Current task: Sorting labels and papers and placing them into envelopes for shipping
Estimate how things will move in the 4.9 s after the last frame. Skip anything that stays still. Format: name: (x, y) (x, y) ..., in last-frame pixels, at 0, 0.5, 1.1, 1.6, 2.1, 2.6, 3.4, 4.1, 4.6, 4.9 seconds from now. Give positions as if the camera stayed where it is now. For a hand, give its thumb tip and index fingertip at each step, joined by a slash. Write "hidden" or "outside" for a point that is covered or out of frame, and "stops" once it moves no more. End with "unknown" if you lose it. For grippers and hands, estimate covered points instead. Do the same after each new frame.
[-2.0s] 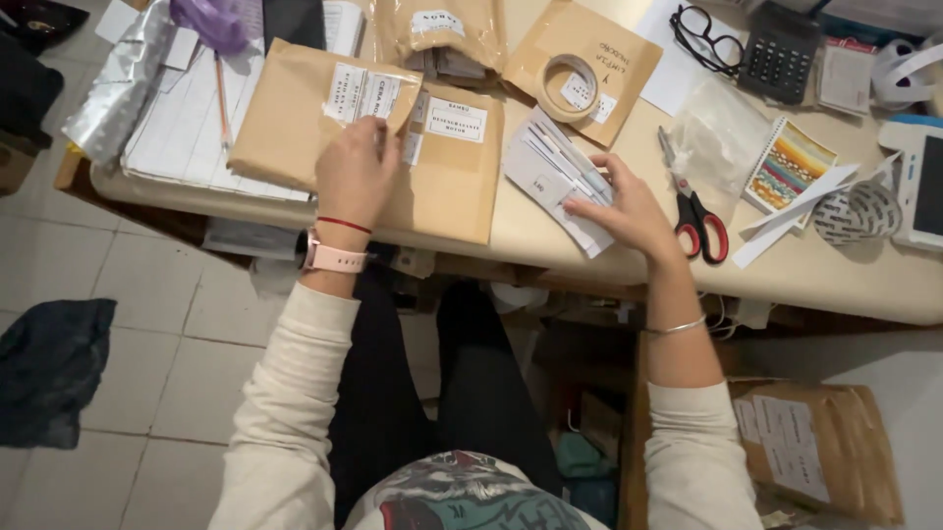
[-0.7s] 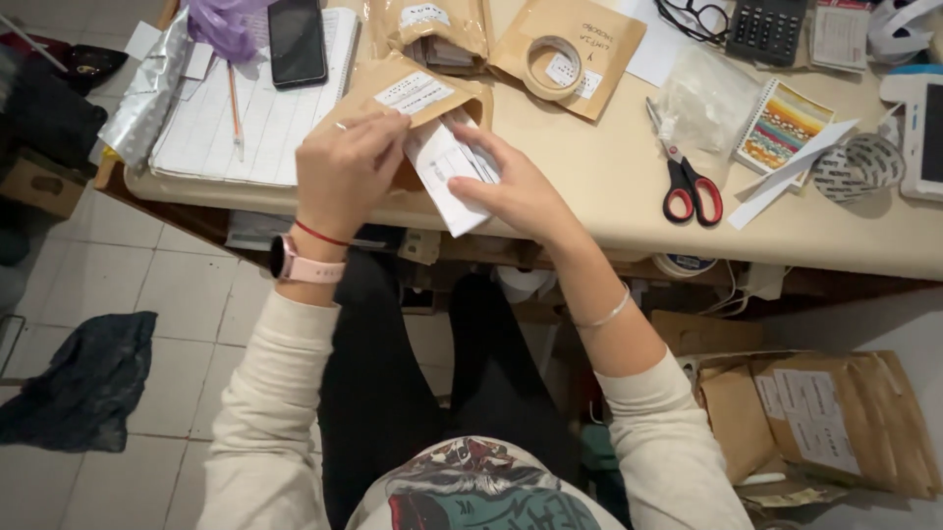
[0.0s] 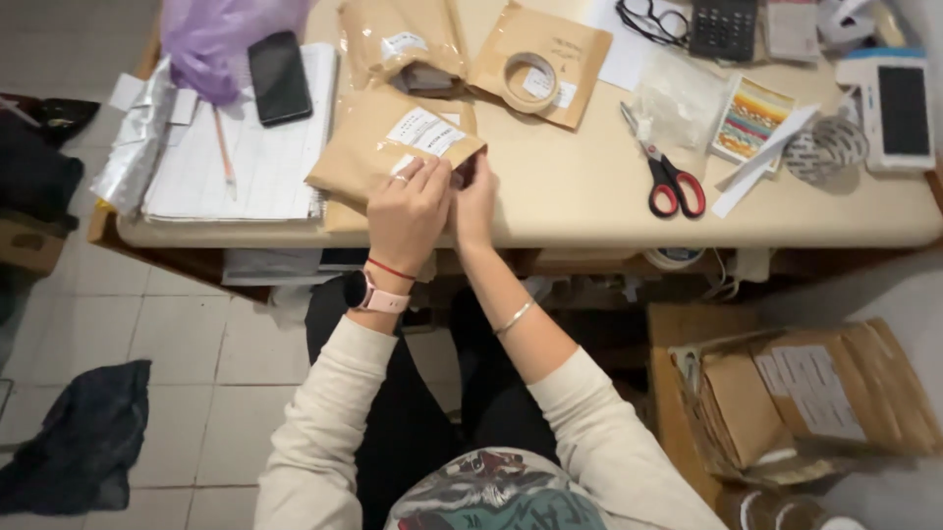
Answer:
brown envelope with three white labels: (392, 150) (394, 163) (412, 181) (429, 141) (384, 140) (391, 144) (365, 133) stops
brown envelope with five white labels: (825, 390) (825, 390) (825, 390) (825, 390) (825, 390) (825, 390) (825, 390) (811, 387) (782, 411) (817, 402)
left hand: (445, 179)/(449, 164) (407, 247)/(397, 184) (420, 227)/(431, 218) (389, 129)/(399, 109) (343, 170)/(320, 143) (330, 163)/(333, 152) (528, 232)/(524, 208) (531, 251)/(542, 231) (527, 259)/(537, 245) (522, 257)/(531, 242)
right hand: (435, 169)/(457, 142) (487, 144)/(505, 131) (471, 145)/(489, 156) (437, 187)/(446, 164) (437, 154)/(454, 108) (443, 160)/(455, 135) (582, 285)/(604, 266) (838, 413)/(851, 409) (788, 413)/(778, 400) (794, 399)/(815, 409)

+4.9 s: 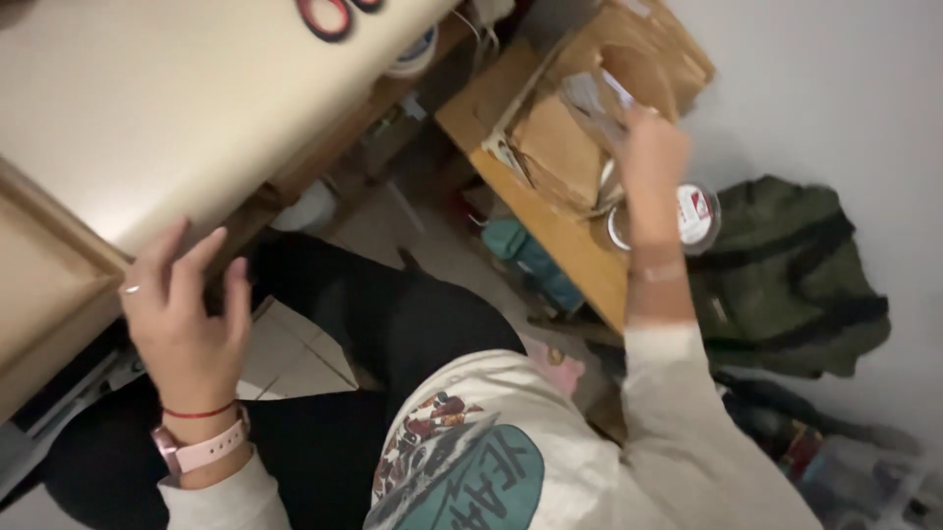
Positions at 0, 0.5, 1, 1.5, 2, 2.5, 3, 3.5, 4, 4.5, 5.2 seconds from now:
brown envelope with five white labels: (619, 100) (93, 196) outside outside outside outside outside outside outside hidden hidden
brown envelope with pink and white labels: (663, 44) (663, 44) (663, 44) (663, 44) (663, 44) (663, 44) (663, 44) (663, 44) (663, 44) (663, 44) (605, 80)
left hand: (230, 257)/(217, 234) outside outside outside outside outside outside outside outside (221, 206)/(201, 175) (259, 194)/(233, 150)
right hand: (603, 127)/(623, 122) (222, 339)/(223, 287) outside outside outside (88, 524)/outside outside outside outside (518, 114)/(536, 81) (619, 102)/(627, 95)

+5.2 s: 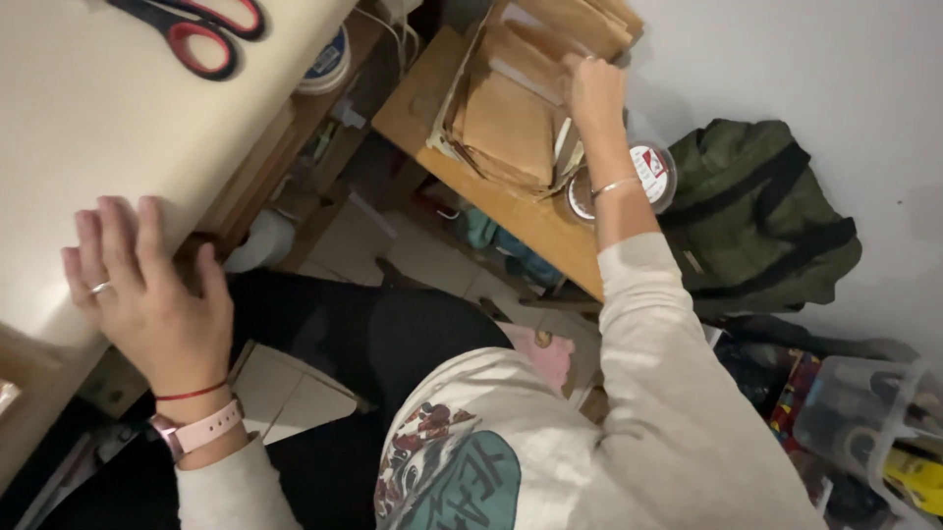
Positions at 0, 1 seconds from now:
brown envelope with pink and white labels: (542, 52) (239, 306)
left hand: (196, 242)/(154, 204) (177, 293)/(175, 256)
right hand: (559, 71)/(566, 63) (284, 427)/(178, 332)

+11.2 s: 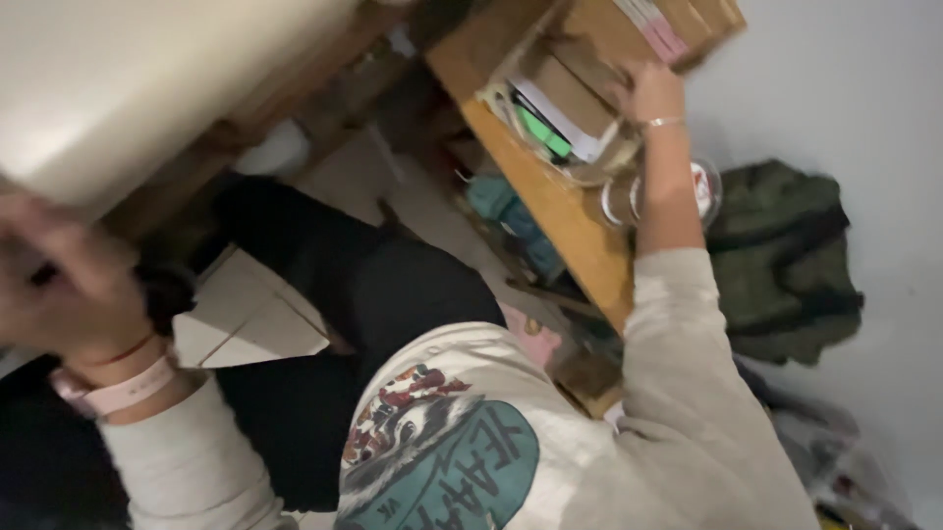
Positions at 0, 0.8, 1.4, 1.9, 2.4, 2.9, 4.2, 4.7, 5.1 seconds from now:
bunch of brown envelopes: (648, 32) outside outside outside hidden outside outside outside outside
left hand: (24, 213)/(63, 224) outside outside unknown
right hand: (612, 84)/(627, 61) outside outside outside unknown

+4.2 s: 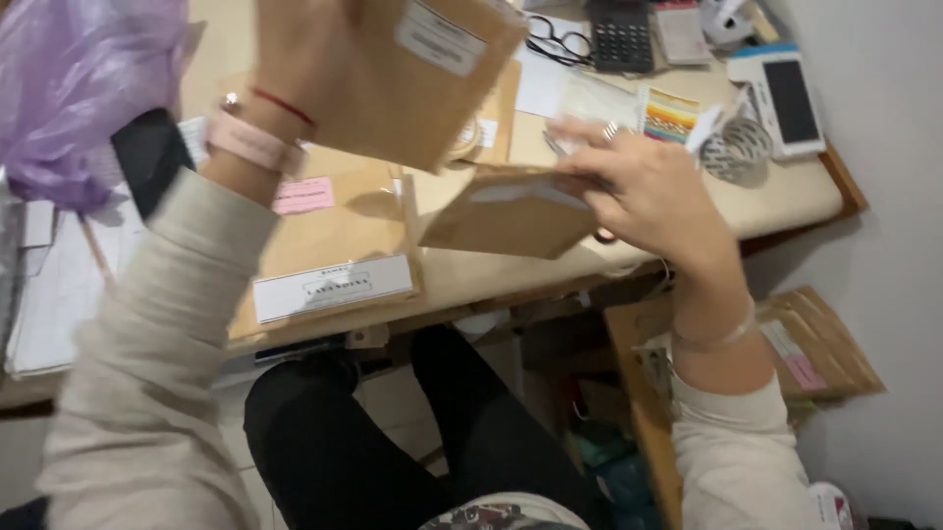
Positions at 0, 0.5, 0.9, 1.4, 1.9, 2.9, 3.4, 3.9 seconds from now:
bunch of brown envelopes: (508, 209) (496, 180) (487, 197) (526, 193) (303, 234) (455, 309) (757, 374) (794, 373)
brown envelope with long white label: (508, 215) (490, 196) (485, 209) (534, 220) (296, 225) (448, 304) (741, 384) (781, 377)
brown envelope with small white labels: (413, 74) (285, 114) (285, 114) (285, 114) (285, 114) hidden hidden hidden
left hand: outside (424, 107)/(419, 102) (470, 193)/(443, 134) (280, 203)/(231, 159) (225, 218)/(256, 206) (425, 319)/(421, 285) (723, 375)/(720, 337) (740, 341)/(758, 318)
right hand: (571, 184)/(556, 177) (515, 152)/(510, 134) (503, 174)/(495, 147) (551, 180)/(541, 138) (304, 208)/(309, 184) (540, 319)/(507, 297) (763, 426)/(785, 401) (795, 409)/(815, 404)

